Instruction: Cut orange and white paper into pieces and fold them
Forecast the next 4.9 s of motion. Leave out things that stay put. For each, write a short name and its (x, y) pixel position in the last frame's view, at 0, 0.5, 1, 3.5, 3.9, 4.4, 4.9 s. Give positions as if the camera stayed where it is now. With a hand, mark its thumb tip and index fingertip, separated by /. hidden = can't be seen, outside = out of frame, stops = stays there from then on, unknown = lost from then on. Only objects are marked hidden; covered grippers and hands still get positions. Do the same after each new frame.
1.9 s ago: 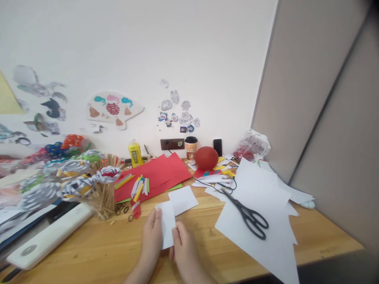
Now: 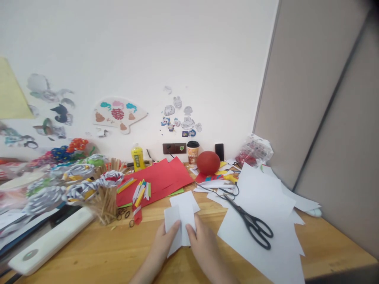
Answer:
black scissors: (246, 217) (246, 217) (246, 217) (189, 242) (183, 238) (188, 237) (188, 240)
small stack of white paper: (179, 226) (179, 226) (180, 227) (154, 188) (171, 197) (174, 201) (174, 202)
right hand: (190, 225)/(188, 217) (181, 237)/(185, 216) (188, 230)/(187, 217) (190, 276)/(186, 244) (187, 259)/(180, 243) (185, 257)/(182, 249) (186, 270)/(185, 251)

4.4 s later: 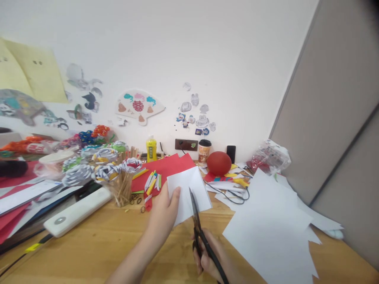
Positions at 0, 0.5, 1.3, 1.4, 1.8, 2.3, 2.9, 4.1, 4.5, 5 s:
black scissors: (199, 230) (200, 234) (203, 232) (203, 233) (203, 236) (208, 236) (216, 233) (247, 220) stops
small stack of white paper: (187, 194) (187, 196) (192, 205) (192, 206) (192, 207) (195, 217) (179, 220) (173, 217) (181, 232) (182, 229)
narrow white paper strips: hidden hidden hidden hidden hidden hidden (202, 224) (192, 232) hidden hidden
left hand: (178, 186)/(177, 180) (178, 188)/(177, 183) (184, 196)/(183, 188) (184, 196)/(183, 189) (183, 198)/(182, 191) (191, 207)/(189, 199) (181, 207)/(181, 205) (181, 204)/(182, 208) (190, 223)/(190, 221) (191, 222)/(190, 234)
right hand: (194, 250)/(190, 241) (196, 261)/(193, 244) (201, 248)/(195, 244) (200, 248)/(196, 244) (194, 250)/(196, 246) (198, 235)/(200, 254) (207, 234)/(209, 234) (196, 213)/(195, 210) (178, 212)/(172, 202) (178, 220)/(175, 216)

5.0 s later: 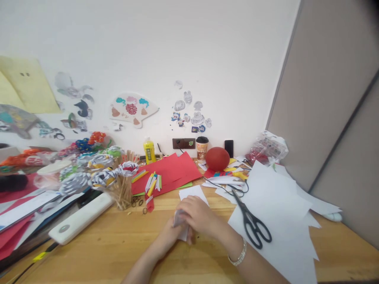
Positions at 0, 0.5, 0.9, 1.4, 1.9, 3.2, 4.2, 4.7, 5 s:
small stack of white paper: (182, 226) (165, 219) (166, 214) (159, 220) stops
small stack of white paper: (194, 195) (191, 200) (191, 200) (194, 200) (192, 195) (196, 204) (186, 220) (184, 216) (189, 213)
left hand: (191, 219)/(191, 230) (166, 216)/(167, 215) (164, 211)/(165, 205) (189, 218)/(192, 220) (185, 204)/(179, 195) (192, 209)/(195, 203) (191, 206)/(194, 205) (181, 200)/(191, 204) (184, 201)/(187, 203)
right hand: (178, 218)/(175, 214) (194, 213)/(192, 202) (195, 214)/(194, 205) (190, 191)/(191, 186) (200, 194)/(197, 187) unknown

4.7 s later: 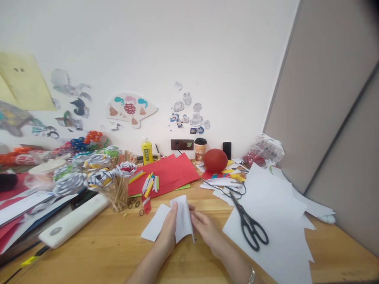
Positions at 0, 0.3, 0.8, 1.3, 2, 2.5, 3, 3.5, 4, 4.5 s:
small stack of white paper: (183, 219) (188, 215) (194, 219) (196, 225) (200, 229) (199, 231) (193, 231) (194, 227) (195, 226) (201, 220)
left hand: (179, 202)/(189, 206) (182, 203)/(185, 205) (193, 214)/(195, 220) (195, 217)/(198, 215) (182, 204)/(202, 222) (200, 230)/(203, 232) (200, 222)/(204, 232) (201, 218)/(202, 227) (202, 218)/(207, 224) (200, 218)/(206, 225)
right hand: (192, 214)/(184, 213) (196, 209)/(190, 208) (199, 216)/(195, 216) (201, 215)/(195, 210) (204, 222)/(200, 216) (206, 211)/(198, 209) (199, 216)/(195, 204) (199, 214)/(198, 205) (203, 209)/(202, 198) (208, 205)/(205, 199)

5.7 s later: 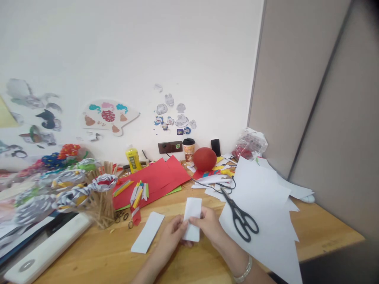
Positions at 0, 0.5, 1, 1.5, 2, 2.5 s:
small stack of white paper: (192, 219) (189, 231) (188, 240) (184, 215) (183, 219) (186, 221)
left hand: (191, 220)/(190, 230) (187, 220)/(187, 227) (180, 213)/(177, 230) (180, 211)/(182, 220) (179, 214)/(183, 219) (182, 219)/(183, 214)
right hand: (188, 216)/(191, 216) (184, 232)/(182, 227) (182, 242)/(179, 235) (186, 224)/(186, 229) (183, 235)/(182, 226) (194, 217)/(188, 221)

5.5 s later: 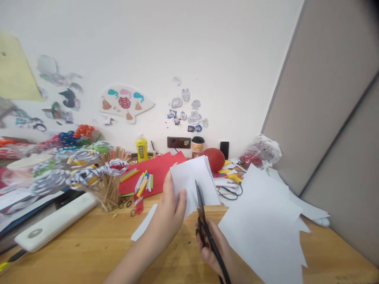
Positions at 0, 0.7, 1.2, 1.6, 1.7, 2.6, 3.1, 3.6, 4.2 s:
small stack of white paper: (194, 185) (193, 184) (195, 187) (196, 188) (196, 188) (197, 193) (195, 196) (199, 206) (198, 209)
left hand: (184, 188)/(173, 167) (182, 187)/(172, 167) (184, 189)/(173, 168) (185, 191)/(174, 169) (185, 191)/(174, 169) (187, 193)/(174, 171) (186, 197)/(174, 177) (191, 204)/(180, 184) (192, 208)/(183, 189)

